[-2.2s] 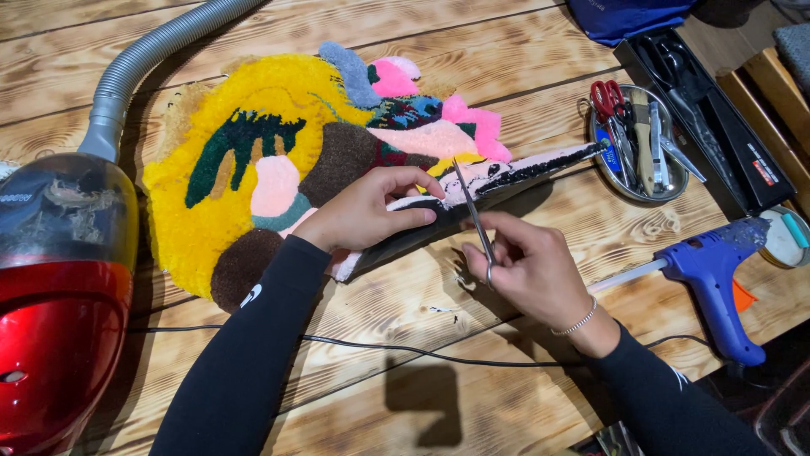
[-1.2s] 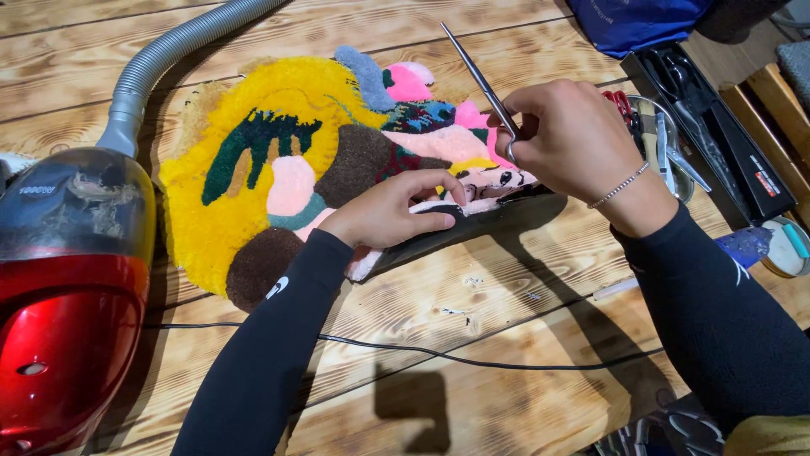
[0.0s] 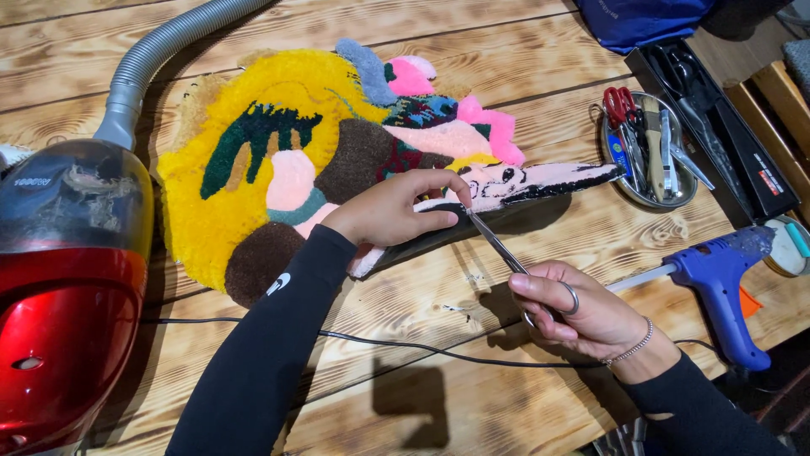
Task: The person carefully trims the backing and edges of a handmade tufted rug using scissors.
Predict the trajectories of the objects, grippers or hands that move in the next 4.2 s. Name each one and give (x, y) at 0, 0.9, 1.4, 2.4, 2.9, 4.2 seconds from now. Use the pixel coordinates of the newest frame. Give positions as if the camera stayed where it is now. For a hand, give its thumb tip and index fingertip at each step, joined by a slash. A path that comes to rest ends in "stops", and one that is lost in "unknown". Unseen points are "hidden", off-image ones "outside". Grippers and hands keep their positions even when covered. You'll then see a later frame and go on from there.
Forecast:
colorful tufted rug: (361, 167) (362, 166) (362, 165) (364, 156) (372, 148) (372, 157)
silver metal scissors: (504, 253) (511, 252) (485, 216) (477, 219) (486, 212) (486, 289)
left hand: (457, 224)/(468, 206) (458, 231)/(461, 202) (463, 240)/(458, 209) (464, 263)/(467, 247) (468, 261)/(466, 257) (465, 241)/(478, 205)
right hand: (517, 278)/(544, 313) (507, 280)/(524, 309) (475, 248)/(475, 224) (490, 250)/(487, 234) (493, 245)/(495, 237) (464, 326)/(478, 343)

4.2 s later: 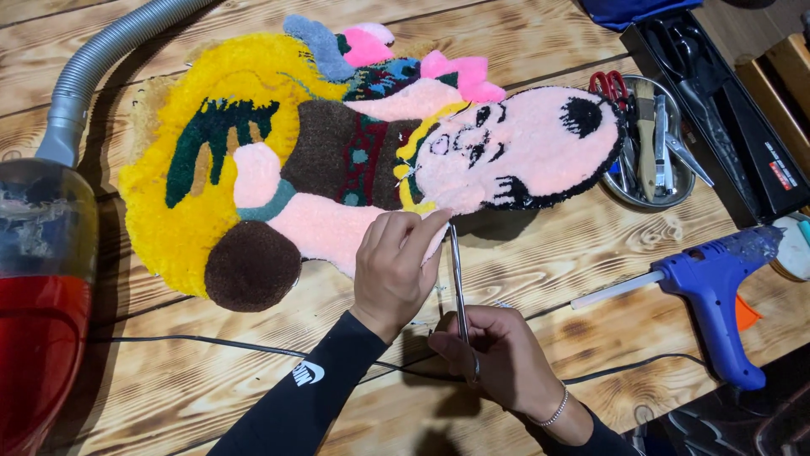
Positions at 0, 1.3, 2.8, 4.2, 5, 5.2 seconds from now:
silver metal scissors: (459, 298) (444, 292) (446, 289) (444, 288) (453, 290) (456, 288)
left hand: (434, 247)/(445, 209) (444, 237)/(436, 222) (441, 238)/(432, 226) (443, 237)/(433, 228) stops
right hand: (436, 339)/(451, 357) (411, 324)/(433, 344) (411, 321)/(433, 346) (411, 323)/(436, 349) (425, 323)/(453, 349) (431, 322)/(451, 346)

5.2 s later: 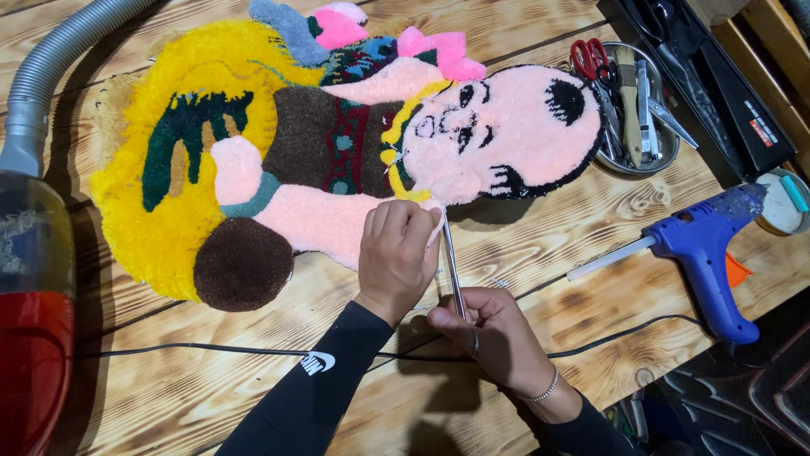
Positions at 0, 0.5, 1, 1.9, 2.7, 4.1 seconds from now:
silver metal scissors: (454, 279) (462, 275) (474, 271) (472, 273) (468, 273) (465, 273)
right hand: (432, 315)/(454, 337) (444, 308)/(461, 333) (458, 313)/(501, 326) (455, 316)/(474, 331) (455, 314)/(470, 333) (449, 319)/(472, 338)

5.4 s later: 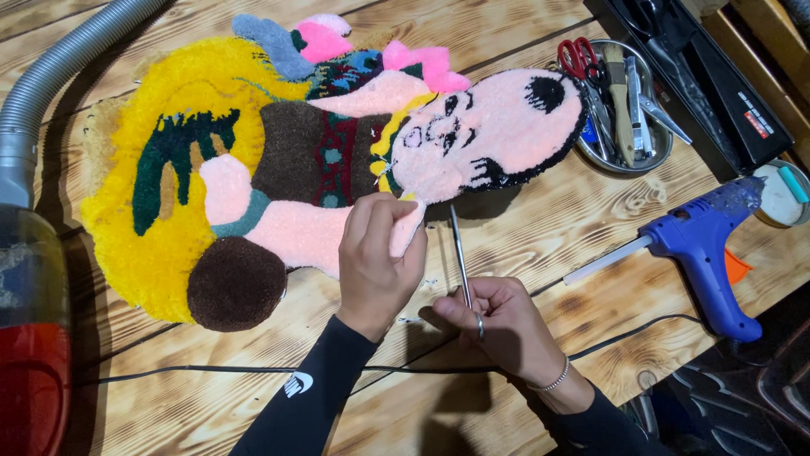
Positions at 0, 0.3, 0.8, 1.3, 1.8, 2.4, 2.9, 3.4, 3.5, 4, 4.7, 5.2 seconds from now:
silver metal scissors: (462, 266) (478, 213) (460, 240) (464, 201) (460, 187) (449, 190) (448, 195) (449, 196) stops
left hand: (417, 228)/(406, 210) (408, 188)/(402, 165) (402, 180)/(411, 137) (403, 179)/(409, 160) (401, 181)/(410, 164) (397, 193)/(403, 175) (396, 198)/(404, 178) (400, 200)/(407, 181) (400, 203)/(407, 184) (403, 210)/(410, 192) (400, 208)/(408, 181) (403, 210)/(408, 193)
right hand: (434, 307)/(465, 330) (443, 252)/(446, 255) (454, 291)/(480, 284) (469, 245)/(514, 232) (475, 217)/(512, 209) (474, 217)/(506, 207) (473, 229)/(507, 214) (475, 225)/(510, 212) (476, 223)/(511, 213) (476, 231)/(508, 213) (500, 206)/(514, 197) (482, 225)/(514, 204)

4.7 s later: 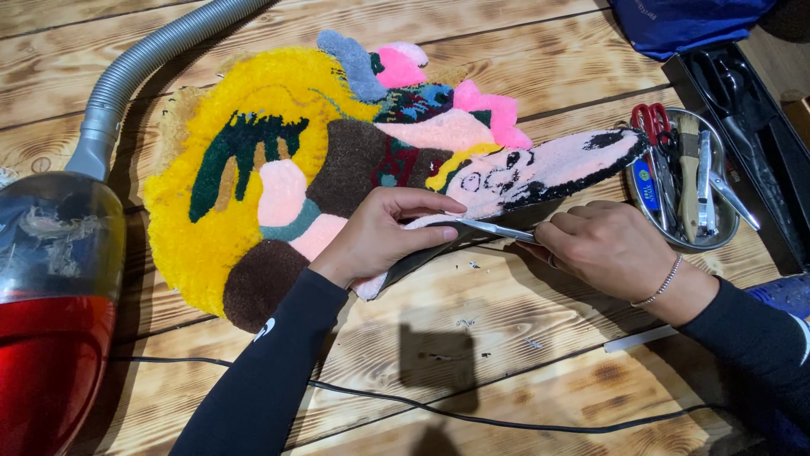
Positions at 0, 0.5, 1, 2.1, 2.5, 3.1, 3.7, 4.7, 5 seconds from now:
right hand: (546, 248)/(561, 242) (527, 264)/(562, 249) (540, 246)/(556, 239) (524, 273)/(557, 252) (521, 264)/(558, 248) (518, 272)/(557, 252) (527, 253)/(558, 246) (524, 257)/(549, 245) (523, 267)/(557, 246)

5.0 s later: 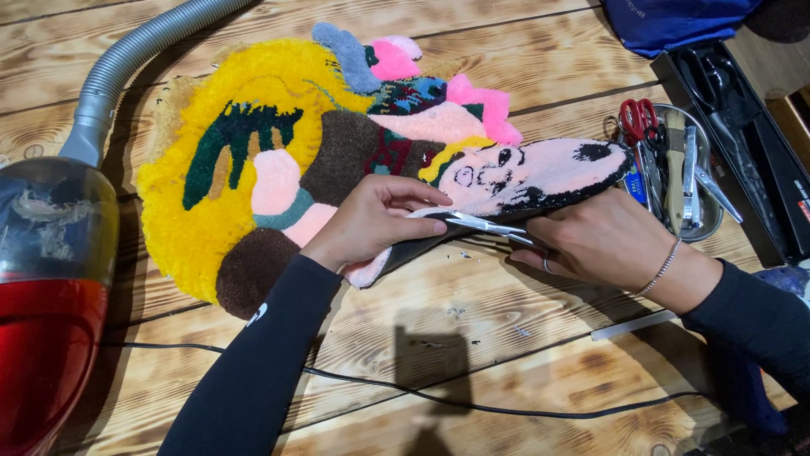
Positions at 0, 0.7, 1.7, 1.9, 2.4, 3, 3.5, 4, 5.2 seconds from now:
left hand: (439, 230)/(447, 204) (439, 231)/(447, 210) (446, 238)/(456, 217) (446, 236)/(457, 215) (447, 238)/(458, 217) stops

